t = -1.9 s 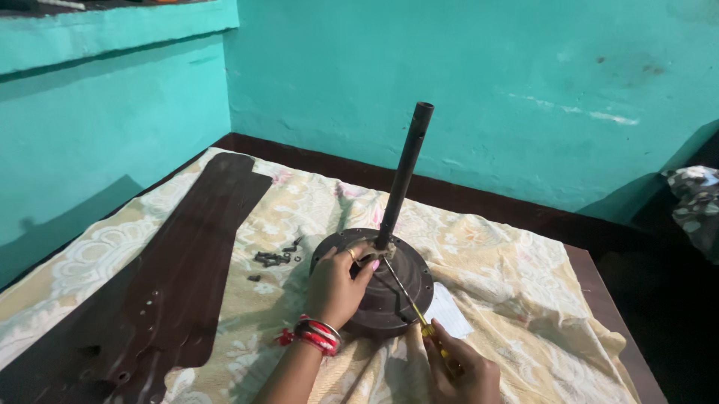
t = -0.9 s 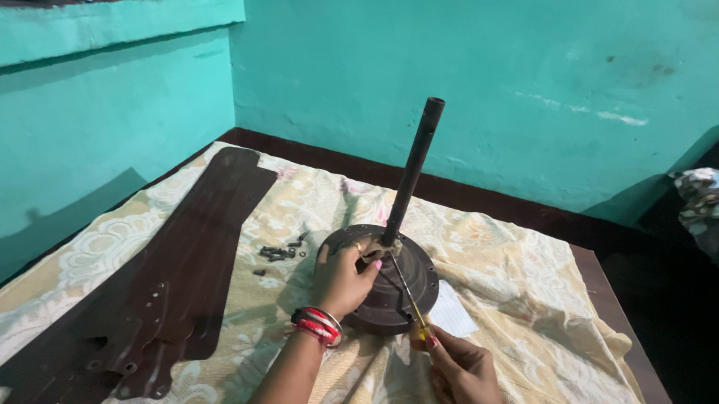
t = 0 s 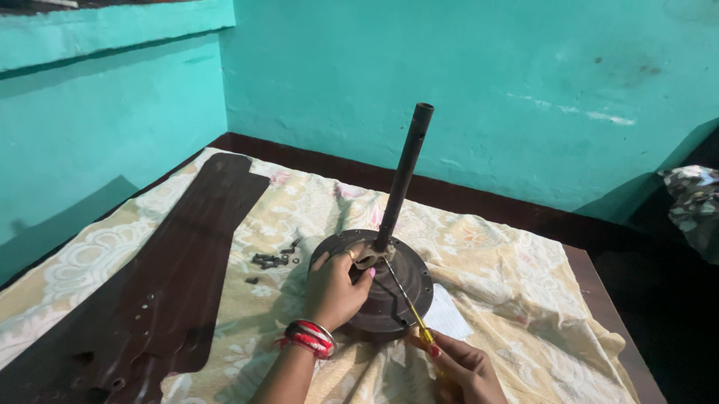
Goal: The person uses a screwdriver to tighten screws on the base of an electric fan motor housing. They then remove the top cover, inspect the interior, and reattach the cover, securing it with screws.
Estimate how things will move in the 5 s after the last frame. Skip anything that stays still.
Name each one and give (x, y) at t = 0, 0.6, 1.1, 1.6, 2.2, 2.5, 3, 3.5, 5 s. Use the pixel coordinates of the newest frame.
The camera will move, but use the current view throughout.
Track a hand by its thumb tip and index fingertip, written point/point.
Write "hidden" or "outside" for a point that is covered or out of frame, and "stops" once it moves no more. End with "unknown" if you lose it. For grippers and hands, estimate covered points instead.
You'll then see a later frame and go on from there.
right hand: (436, 349)/(423, 337) (418, 353)/(423, 324) (430, 352)/(436, 334) (439, 357)/(431, 342) (434, 355)/(428, 344) (435, 353)/(427, 348) (430, 354)/(434, 337) (431, 357)/(426, 346) (438, 353)/(424, 338)

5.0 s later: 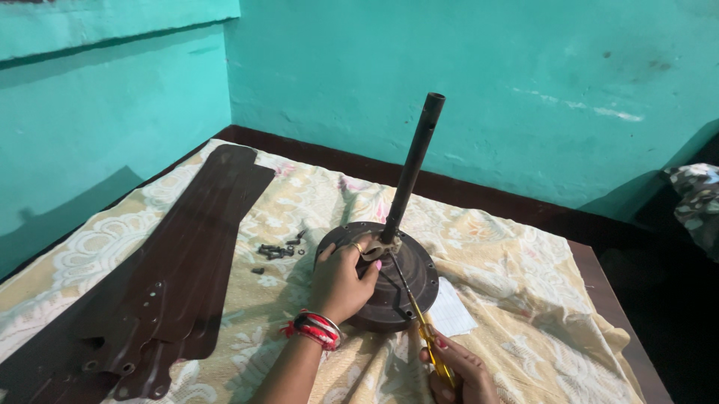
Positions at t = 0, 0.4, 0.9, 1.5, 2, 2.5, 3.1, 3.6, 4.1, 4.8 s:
right hand: (442, 347)/(427, 332) (443, 348)/(428, 331) (433, 344)/(438, 321) (439, 349)/(448, 330) (433, 351)/(438, 332) (442, 344)/(439, 333) (441, 342)/(431, 334) (437, 342)/(432, 333) (440, 348)/(440, 340) (440, 345)/(439, 338)

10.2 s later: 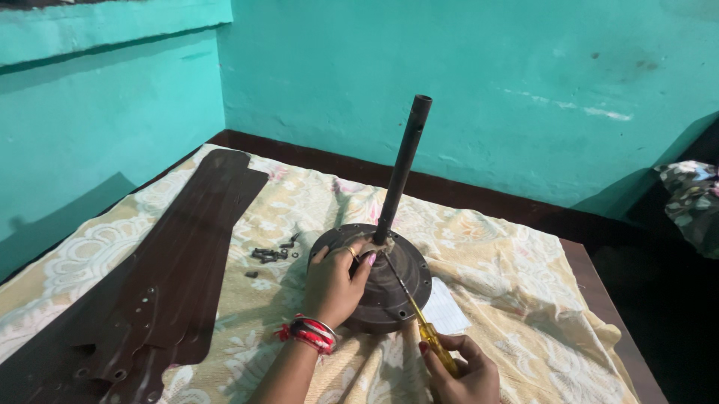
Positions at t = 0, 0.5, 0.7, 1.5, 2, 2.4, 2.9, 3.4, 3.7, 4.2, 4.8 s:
right hand: (427, 350)/(432, 341) (431, 344)/(429, 350) (434, 341)/(428, 347) (423, 343)/(432, 338) (429, 343)/(431, 342) (429, 346)/(432, 347) (428, 339)/(431, 333) (434, 335)/(426, 339) (432, 337)/(439, 331) (430, 340)/(438, 333) (431, 334)/(432, 324)

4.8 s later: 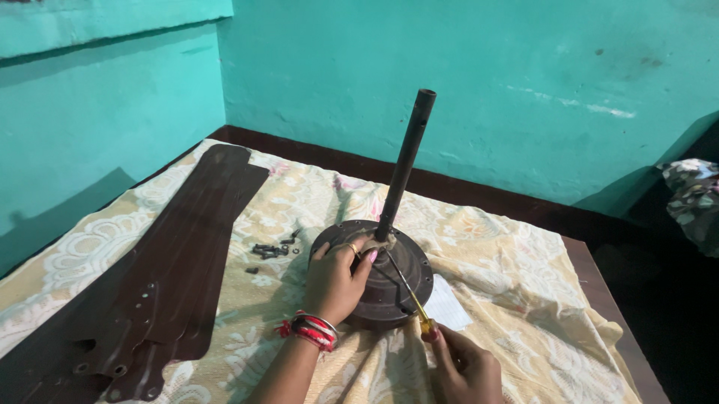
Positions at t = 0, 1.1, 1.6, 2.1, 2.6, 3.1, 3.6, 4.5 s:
yellow-handled screwdriver: (425, 318) (428, 358) stops
dark brown fan motor with downrod: (377, 267) (377, 269) (371, 271) (370, 266) (377, 267) (353, 259) (353, 259) (374, 263)
beige plastic connector bracket: (374, 245) (374, 246) (367, 250) (369, 247) (356, 248) hidden hidden (227, 284)
left hand: (373, 252)/(369, 239) (373, 254)/(372, 239) (373, 254)/(368, 242) (371, 250)/(368, 240) (352, 246)/(356, 243) (237, 243)/(233, 242) (231, 263)/(225, 267) (322, 241)/(320, 223)
right hand: (432, 332)/(433, 321) (436, 365)/(428, 349) (406, 286)/(408, 275) (382, 261)/(392, 254) (394, 259)/(402, 253) (318, 280)/(316, 266) (250, 278)/(251, 273) (418, 270)/(426, 258)

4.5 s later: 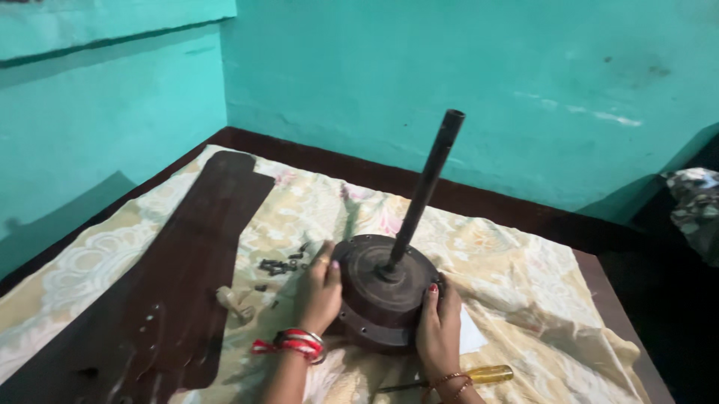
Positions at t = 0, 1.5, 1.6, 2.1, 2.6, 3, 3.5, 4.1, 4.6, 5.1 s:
dark brown fan motor with downrod: (389, 281) (403, 281) (404, 283) (406, 286) (404, 282) stops
left hand: (335, 258)/(332, 238) (392, 285)/(394, 239) (392, 283)/(395, 239) (400, 249)/(401, 250) (399, 248)/(397, 253) stops
right hand: (434, 288)/(441, 274) (429, 248)/(415, 241) (423, 247)/(413, 241) (418, 253)/(414, 243) (419, 253)/(414, 243) (417, 253)/(412, 240) (419, 258)/(416, 241) (417, 249)/(410, 241) (416, 261)/(418, 243) (424, 256)/(423, 239)

